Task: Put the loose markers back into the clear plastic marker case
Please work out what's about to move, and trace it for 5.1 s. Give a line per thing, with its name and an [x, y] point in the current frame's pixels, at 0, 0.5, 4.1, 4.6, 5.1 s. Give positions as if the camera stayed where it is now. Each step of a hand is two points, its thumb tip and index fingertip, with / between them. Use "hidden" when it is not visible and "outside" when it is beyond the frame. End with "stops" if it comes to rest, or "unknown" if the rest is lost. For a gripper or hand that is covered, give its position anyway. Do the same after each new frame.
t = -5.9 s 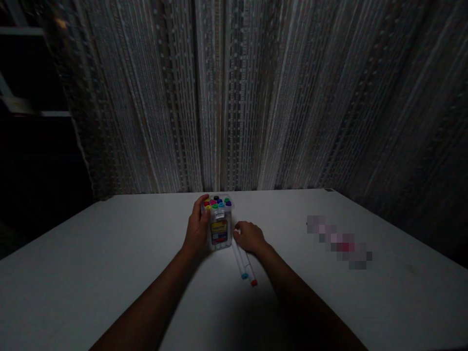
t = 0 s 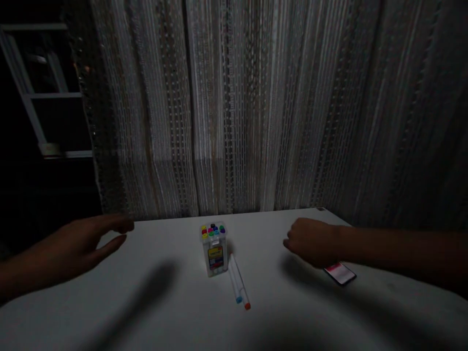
left hand: [130, 239]/[134, 228] [197, 239]/[202, 231] unknown
right hand: [291, 261]/[289, 258] [264, 249]/[260, 245] [254, 253]/[249, 254] stops

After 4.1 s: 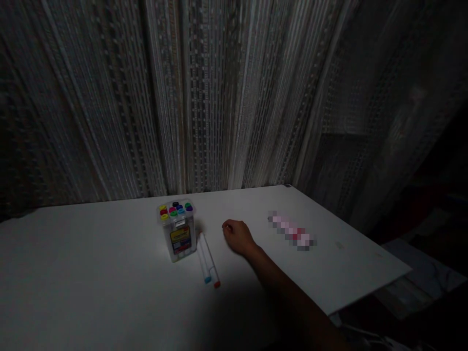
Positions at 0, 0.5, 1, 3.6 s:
right hand: [226, 228]/[221, 230] [227, 228]/[222, 230] [228, 229]/[222, 231] [201, 233]/[200, 230]

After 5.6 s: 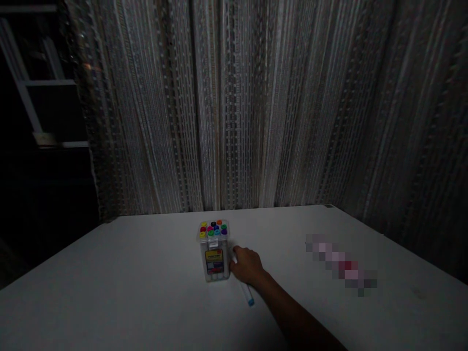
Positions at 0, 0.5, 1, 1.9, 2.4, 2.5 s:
white marker with light blue caps: [243, 279] [243, 279] [243, 279] [240, 279] [228, 244] [227, 216]
right hand: [233, 261]/[234, 255] [232, 261]/[234, 256] [232, 261]/[234, 256] [234, 260]/[234, 253] [244, 214]/[242, 205] [247, 193]/[248, 183]

